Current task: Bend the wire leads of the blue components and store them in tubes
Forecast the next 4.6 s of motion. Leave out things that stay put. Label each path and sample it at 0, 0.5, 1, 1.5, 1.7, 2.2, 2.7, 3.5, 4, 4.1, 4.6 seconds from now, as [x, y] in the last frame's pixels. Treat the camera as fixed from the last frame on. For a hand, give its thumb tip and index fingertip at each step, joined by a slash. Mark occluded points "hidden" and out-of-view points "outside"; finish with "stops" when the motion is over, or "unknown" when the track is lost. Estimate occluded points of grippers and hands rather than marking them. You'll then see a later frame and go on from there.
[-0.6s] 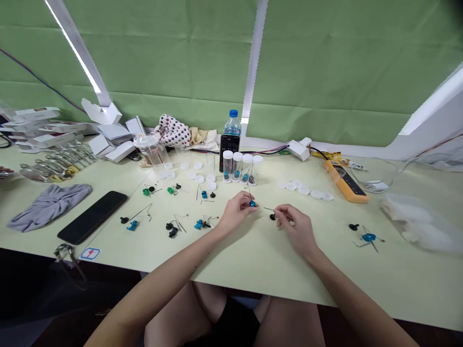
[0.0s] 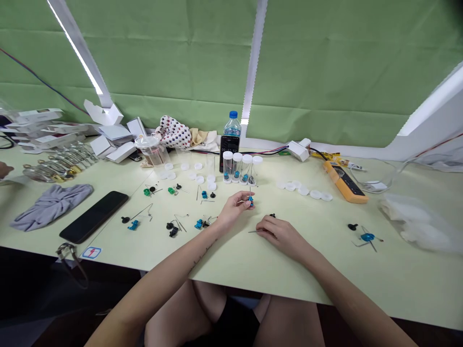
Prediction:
blue component with wire lead: [250, 201] [253, 205] [252, 204] [257, 209] [257, 208] [251, 202] stops
small black component: [273, 215] [273, 215] [273, 215] [272, 216] [272, 213] [265, 205] [265, 199] [263, 203] stops
left hand: [252, 202]/[255, 195] [253, 201]/[259, 201] [253, 200]/[255, 201] [260, 212]/[257, 206] [256, 207]/[256, 204] [253, 205]/[251, 200] [255, 202]/[251, 196] [255, 202]/[254, 198] stops
right hand: [261, 231]/[258, 233] [262, 231]/[260, 233] [277, 213]/[270, 207] [274, 217]/[274, 218] [274, 216]/[274, 216] [269, 204]/[260, 202] [266, 203]/[263, 201] [264, 207]/[263, 205] stops

